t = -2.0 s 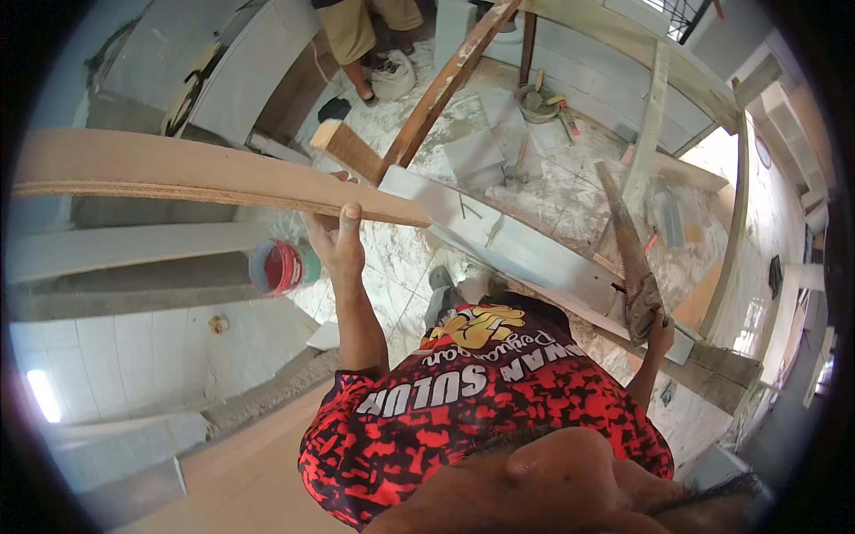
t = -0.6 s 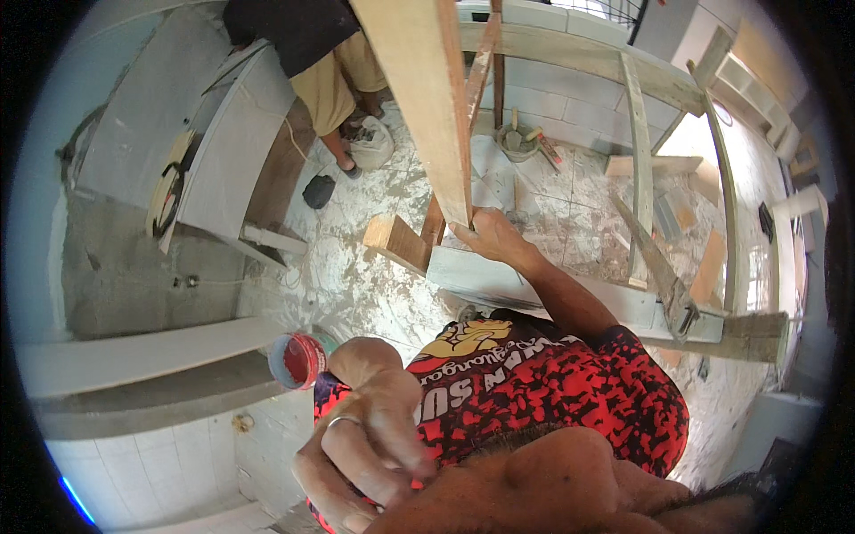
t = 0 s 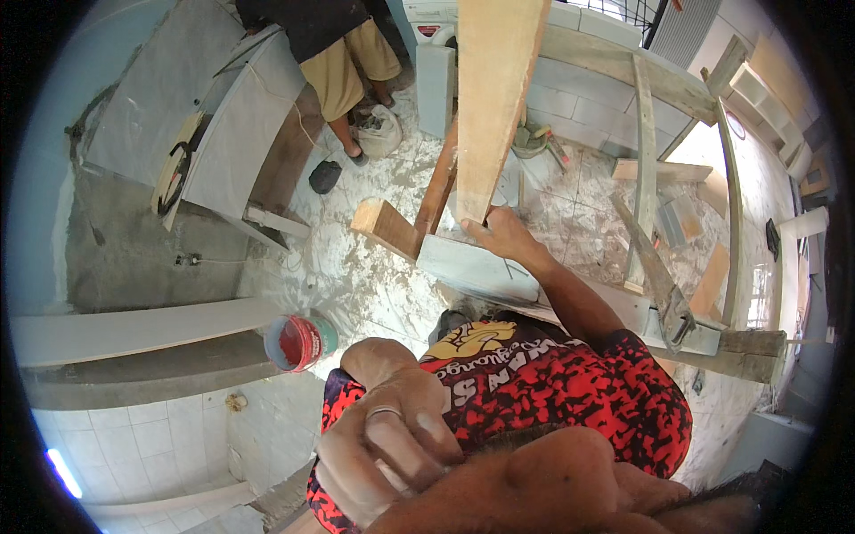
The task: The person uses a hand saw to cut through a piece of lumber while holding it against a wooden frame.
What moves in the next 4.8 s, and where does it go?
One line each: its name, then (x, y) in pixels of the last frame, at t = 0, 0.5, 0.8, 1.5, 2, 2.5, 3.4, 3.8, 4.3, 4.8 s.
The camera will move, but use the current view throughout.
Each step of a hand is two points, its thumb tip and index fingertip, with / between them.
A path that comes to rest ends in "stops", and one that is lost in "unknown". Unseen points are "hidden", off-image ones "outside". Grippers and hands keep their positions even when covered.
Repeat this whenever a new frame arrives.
long plywood strip: (492, 93) (552, 91) (577, 106) (462, 55) (319, 49) (342, 52) (352, 47) (346, 69) (276, 114) (260, 167)
left hand: (397, 481)/(408, 471) (259, 248)/(273, 238) (385, 200)/(393, 196) (429, 161)/(444, 151) (371, 167)/(407, 161) (376, 183)/(419, 176) (367, 183)/(423, 195) (362, 188)/(421, 210) (364, 197)/(410, 209) (351, 188)/(408, 207)
right hand: (469, 224)/(470, 215) (464, 211)/(469, 200) (446, 206)/(450, 195) (434, 214)/(442, 210) (418, 225)/(427, 222) (426, 231)/(425, 222) (434, 241)/(429, 234) (442, 241)/(434, 231) (456, 247)/(453, 235) (441, 252)/(445, 247)

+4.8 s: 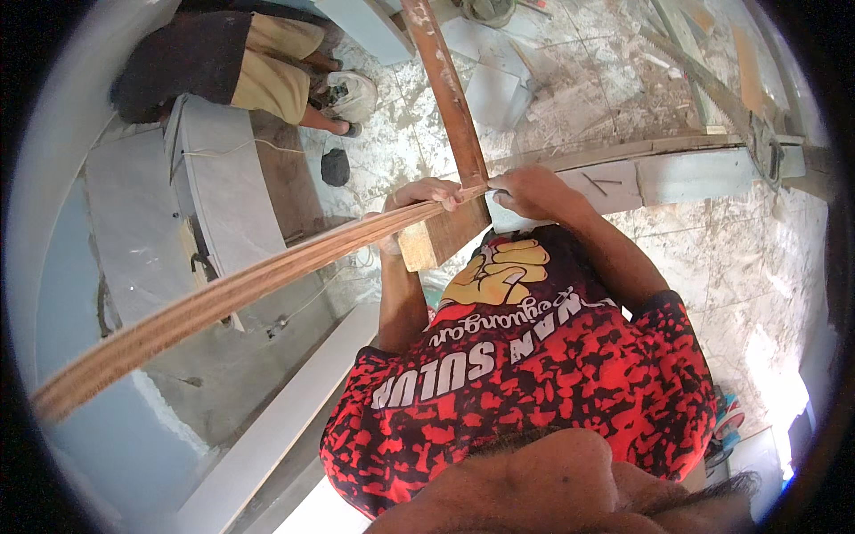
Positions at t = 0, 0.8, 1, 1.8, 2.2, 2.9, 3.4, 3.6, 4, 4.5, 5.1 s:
long plywood strip: (261, 278) (253, 293) (255, 241) (206, 262) (206, 251) (204, 280) (196, 282) (193, 273) (193, 279) (195, 310) (201, 344)
left hand: (364, 230)/(441, 198) (359, 227)/(441, 200) (382, 203)/(439, 190) (480, 234)/(476, 221) (446, 208)/(435, 192) (437, 200)/(433, 199) (429, 205)/(423, 207) (426, 202)/(421, 205) (425, 204)/(425, 203) (416, 219)/(407, 222) (421, 226)/(424, 216)
right hand: (502, 199)/(502, 189) (491, 203)/(479, 185) (479, 205)/(472, 182) (440, 211)/(416, 199) (417, 212)/(402, 190) (621, 245)/(595, 227) (630, 244)/(625, 238) (637, 257)/(633, 252) (631, 232)/(627, 225) (638, 237)/(634, 232) (628, 242)/(625, 237)

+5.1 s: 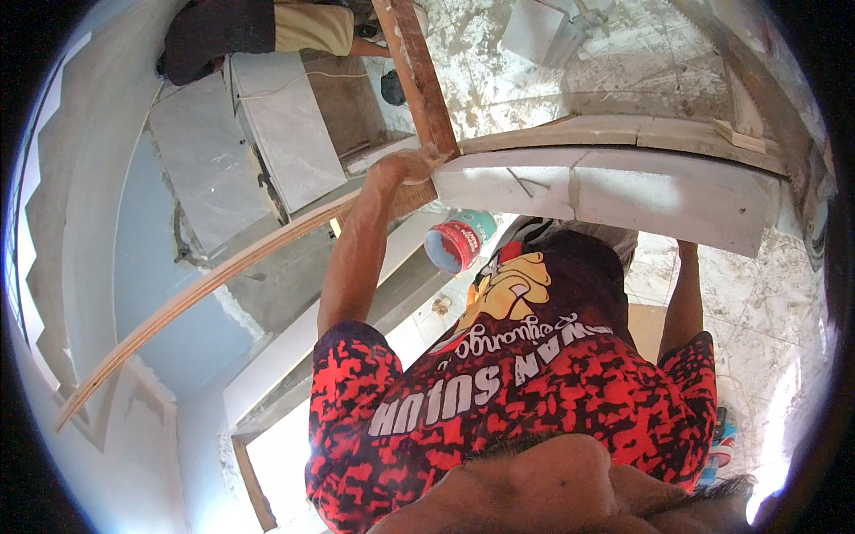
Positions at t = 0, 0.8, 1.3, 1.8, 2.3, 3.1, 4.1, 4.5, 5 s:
long plywood strip: (240, 263) (252, 267) (262, 263) (255, 252) (258, 252) (277, 234) (424, 33) (539, 56) (521, 186)
white cigarette: hidden hidden hidden hidden hidden hidden hidden (440, 166) (466, 110)
left hand: (429, 166)/(437, 155) (427, 175)/(429, 163) (442, 157)/(441, 152) (458, 166)/(455, 157) (479, 157)/(457, 153) (480, 149)/(482, 144) (439, 270)/(468, 253) (426, 158)/(442, 152) (460, 111)/(480, 100)
right hand: (673, 215)/(673, 207) (674, 215)/(676, 206) (674, 217)/(676, 208) (673, 217)/(676, 206) (672, 216)/(676, 205) (623, 255)/(621, 251) (441, 124)/(458, 78) (510, 116)/(536, 68) (465, 176)/(517, 126)

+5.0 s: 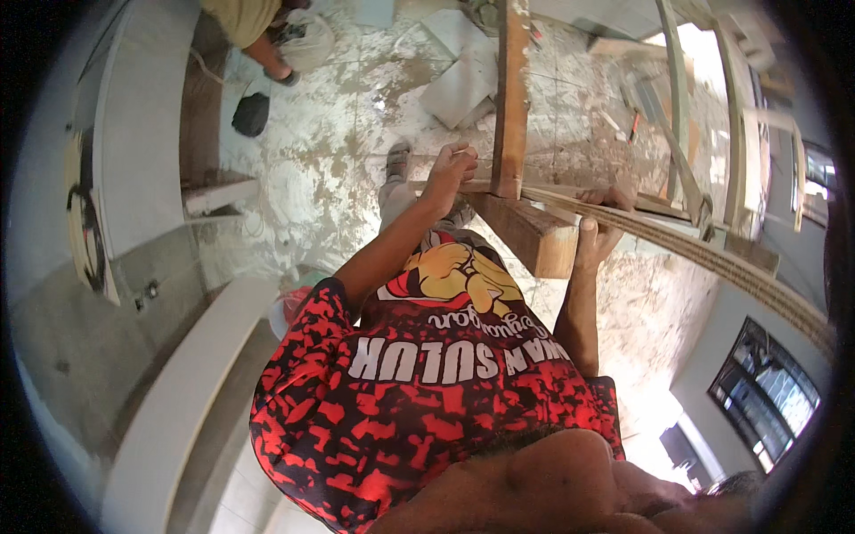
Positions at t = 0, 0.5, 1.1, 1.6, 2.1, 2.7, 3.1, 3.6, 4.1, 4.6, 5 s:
long plywood strip: (655, 234) (631, 252) (624, 261) (624, 263) (621, 272) (626, 266) (625, 258) (627, 258) (652, 201) (648, 169) (652, 168)
left hand: (469, 152)/(467, 147) (522, 162)/(516, 157) (526, 168)/(523, 162) (535, 158)/(525, 158) (533, 169)/(524, 160) (535, 170)/(530, 162) (530, 176)/(524, 162) (531, 173)/(525, 159) stops
right hand: (588, 220)/(609, 190) (578, 221)/(608, 214) (564, 225)/(588, 218) (556, 225)/(584, 219) (557, 229)/(582, 223) (559, 224)/(582, 219) (561, 222)/(585, 217) (564, 224)/(589, 219) (622, 197)/(638, 182) (621, 174)/(624, 173) (616, 172)/(617, 174)

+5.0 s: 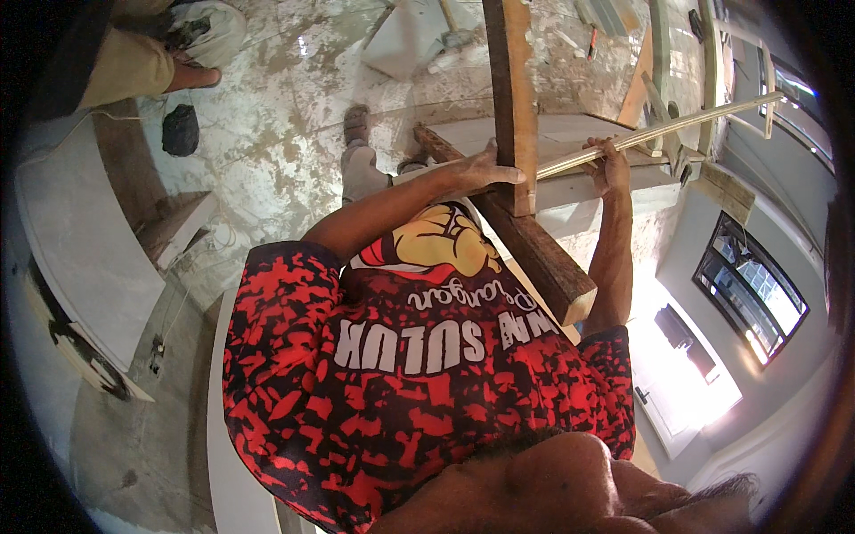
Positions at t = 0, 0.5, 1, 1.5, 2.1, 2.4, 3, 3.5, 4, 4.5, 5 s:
long plywood strip: (639, 138) (629, 153) (629, 148) (638, 149) (643, 140) (665, 154) (661, 142) (646, 136) (648, 133) (638, 156) (629, 168)
left hand: (526, 178)/(508, 142) (525, 179)/(510, 142) (526, 176)/(513, 144) (528, 179)/(511, 146) (525, 179)/(510, 143) (523, 179)/(507, 143) (495, 137)/(509, 145) (496, 148)/(503, 148) (496, 151)/(502, 151) (494, 160)/(499, 156) (487, 173)/(494, 175)
right hand: (601, 142)/(601, 140) (592, 156)/(589, 153) (586, 155)/(591, 156) (588, 154)/(599, 156) (611, 144)/(631, 145) (632, 149)/(656, 160) (610, 140)/(636, 148) (597, 127)/(616, 135) (621, 125)/(634, 132) (634, 150)/(654, 152) (627, 160)/(636, 157)

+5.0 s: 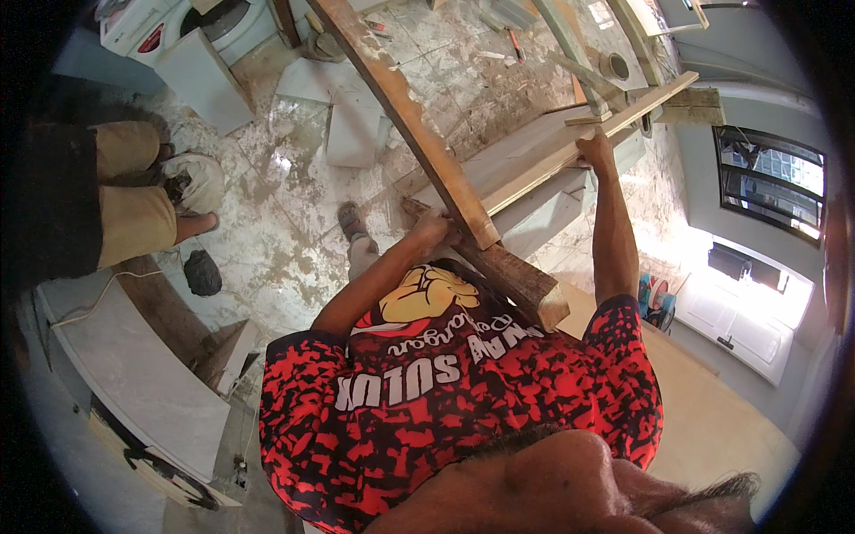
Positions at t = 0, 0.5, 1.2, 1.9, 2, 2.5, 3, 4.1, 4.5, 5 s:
long plywood strip: (581, 147) (577, 155) (569, 159) (567, 161) (567, 161) (566, 156) (564, 161) (565, 152) (558, 151) (549, 152)
left hand: (458, 220)/(466, 220) (462, 226)/(464, 228) (465, 225)/(468, 219) (464, 239)/(469, 217) (465, 241)/(469, 220) (461, 243)/(471, 225) (477, 274)/(479, 226) (464, 261)/(454, 222) (459, 258)/(436, 217) (449, 256)/(435, 236)
right hand: (579, 140)/(588, 131) (576, 145)/(586, 152) (531, 180)/(530, 177) (496, 198)/(496, 194) (496, 198)/(496, 195) (498, 209)/(494, 202) (525, 244)/(503, 201) (513, 244)/(490, 195) (545, 151)/(540, 131) (627, 95)/(647, 96)

